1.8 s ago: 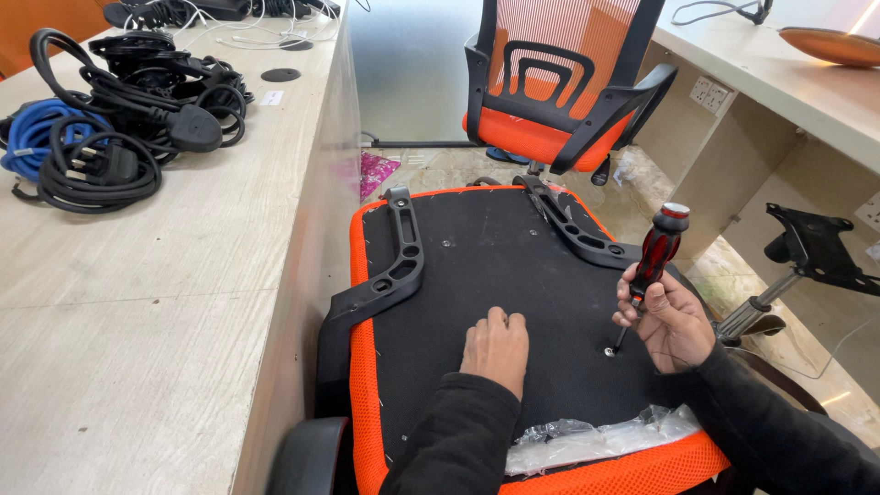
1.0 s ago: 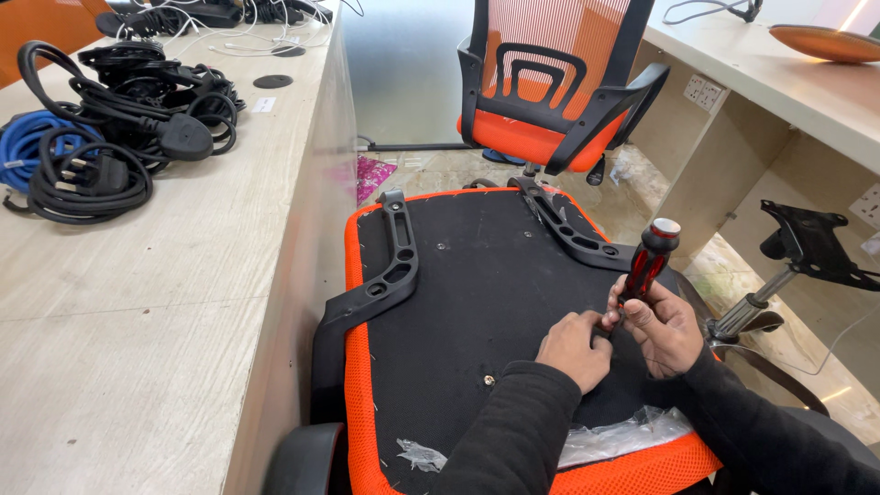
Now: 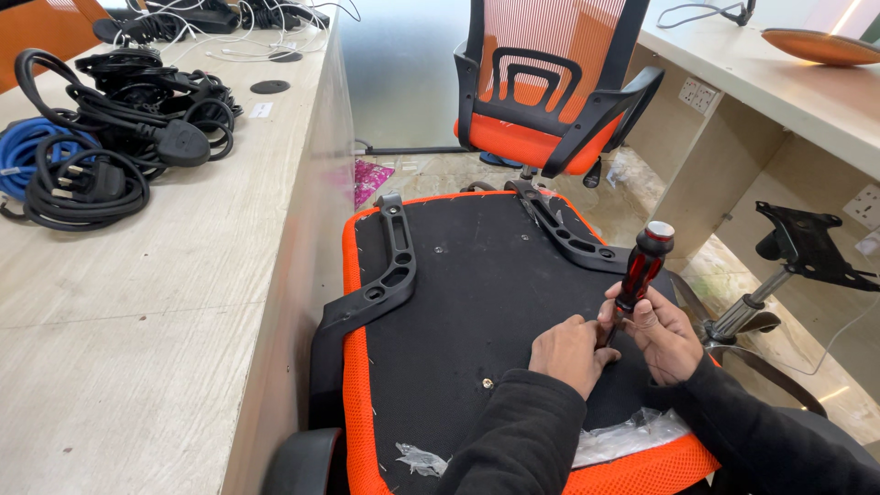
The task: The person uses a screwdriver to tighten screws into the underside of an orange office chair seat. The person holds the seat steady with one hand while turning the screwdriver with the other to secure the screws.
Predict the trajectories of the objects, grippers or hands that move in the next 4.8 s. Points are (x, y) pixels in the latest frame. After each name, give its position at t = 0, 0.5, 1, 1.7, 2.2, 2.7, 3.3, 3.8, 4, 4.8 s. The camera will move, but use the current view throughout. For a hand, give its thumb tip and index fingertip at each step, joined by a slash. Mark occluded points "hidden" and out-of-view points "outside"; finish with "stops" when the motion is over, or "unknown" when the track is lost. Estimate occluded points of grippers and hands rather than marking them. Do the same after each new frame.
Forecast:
right hand: (645, 302)/(613, 296) (613, 321)/(608, 308) (613, 325)/(613, 311) (618, 322)/(620, 310) stops

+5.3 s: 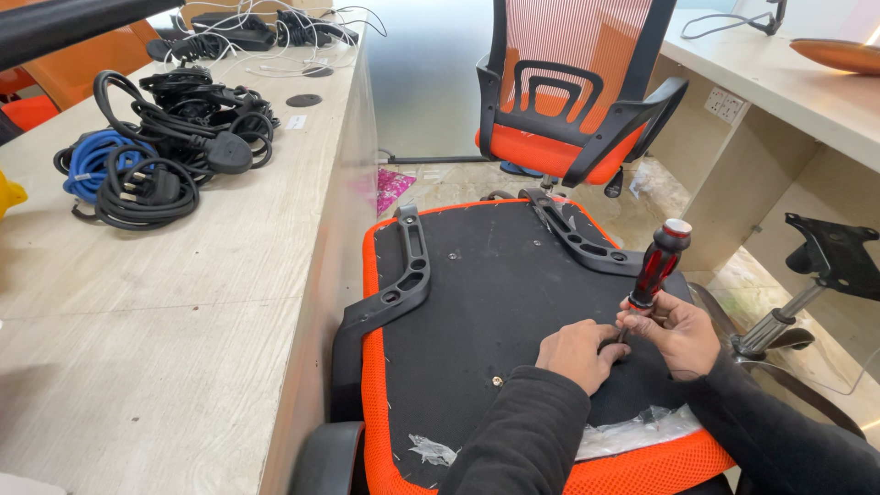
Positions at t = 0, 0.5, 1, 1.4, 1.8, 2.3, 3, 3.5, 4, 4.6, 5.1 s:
red and black screwdriver: (649, 282) (636, 279) (645, 276) (645, 276) (643, 277) (634, 281) (626, 282) (618, 313) (614, 305) (621, 293) (630, 282)
left hand: (628, 350)/(622, 341) (624, 352)/(616, 341) (623, 350)/(614, 340) (623, 348)/(614, 338) (622, 349)/(612, 338) (618, 350)/(610, 340) (620, 346)/(612, 336) (626, 365)/(612, 362) (621, 351)/(611, 347) (625, 353)/(607, 347) (626, 345)/(614, 343)
right hand: (632, 319)/(627, 305) (622, 321)/(615, 309) (630, 316)/(625, 300) (630, 317)/(626, 298) (629, 315)/(624, 297) (623, 319)/(617, 301) (619, 322)/(614, 308) (616, 346)/(614, 334) (614, 336)/(611, 327) (612, 328)/(612, 323) (621, 324)/(615, 319)

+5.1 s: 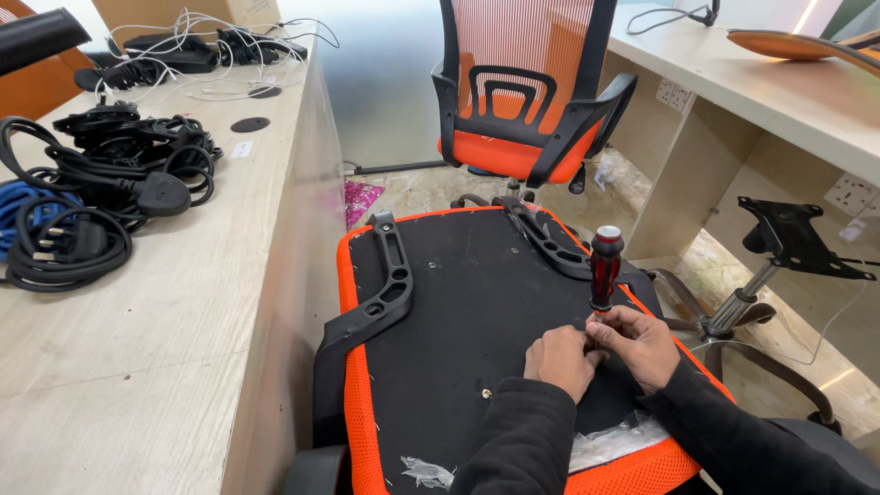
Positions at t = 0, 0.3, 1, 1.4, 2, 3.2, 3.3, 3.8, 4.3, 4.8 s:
red and black screwdriver: (602, 286) (610, 285) (616, 284) (612, 284) (613, 278) (615, 273) (617, 273) (618, 274) (606, 277) (605, 273)
right hand: (598, 330)/(591, 324) (602, 327)/(592, 324) (607, 323)/(597, 318) (600, 323)/(599, 311) stops

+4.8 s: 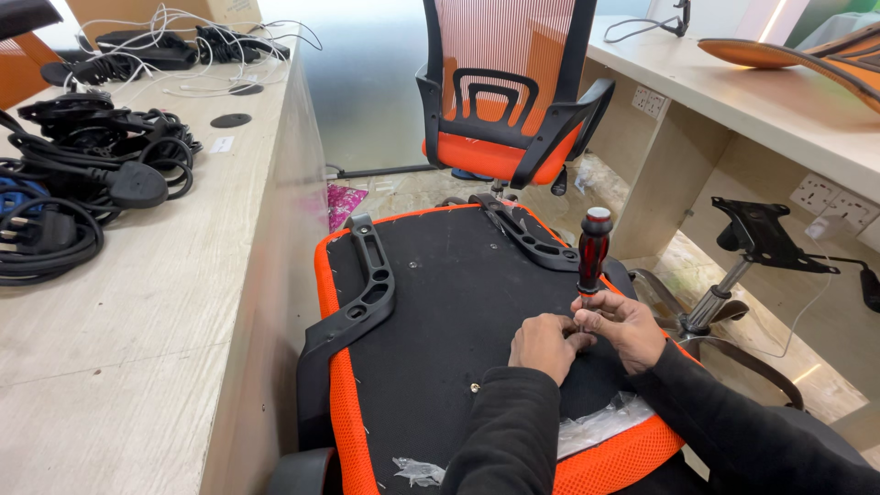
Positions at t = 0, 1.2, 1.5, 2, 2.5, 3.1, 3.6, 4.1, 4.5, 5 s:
red and black screwdriver: (588, 269) (600, 267) (596, 268) (603, 269) (599, 269) (613, 263) (602, 262) (603, 258) (606, 266) (601, 265)
left hand: (592, 336)/(582, 333) (589, 340)/(582, 330) (591, 344)/(578, 333) (594, 350)/(573, 343) (594, 356)/(577, 342) (593, 342)/(581, 338) stops

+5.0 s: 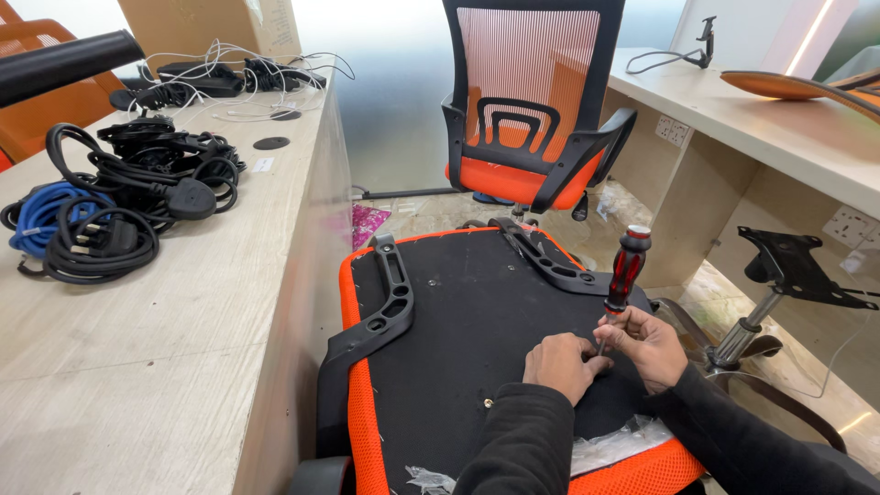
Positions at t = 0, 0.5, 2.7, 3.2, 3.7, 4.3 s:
red and black screwdriver: (620, 289) (607, 284) (600, 271) (598, 275) (599, 284) (586, 284)
left hand: (611, 364)/(598, 359) (609, 360)/(594, 358) (572, 323)/(563, 339) (571, 322)/(561, 338) (577, 328)/(565, 347) (589, 337)/(582, 357)

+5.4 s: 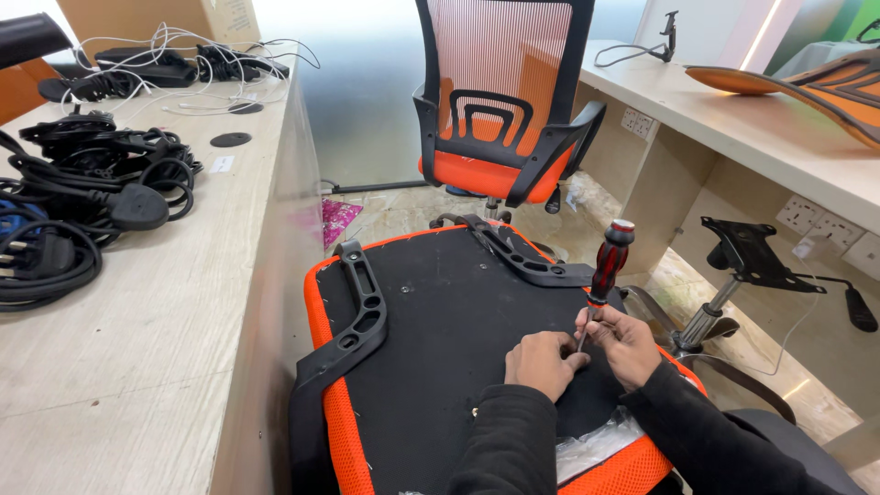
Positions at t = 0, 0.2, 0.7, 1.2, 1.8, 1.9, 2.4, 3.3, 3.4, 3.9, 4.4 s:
red and black screwdriver: (602, 282) (607, 281) (614, 280) (599, 274) (595, 275) (589, 275) (591, 276) (590, 269) (592, 270) (597, 273) (595, 280)

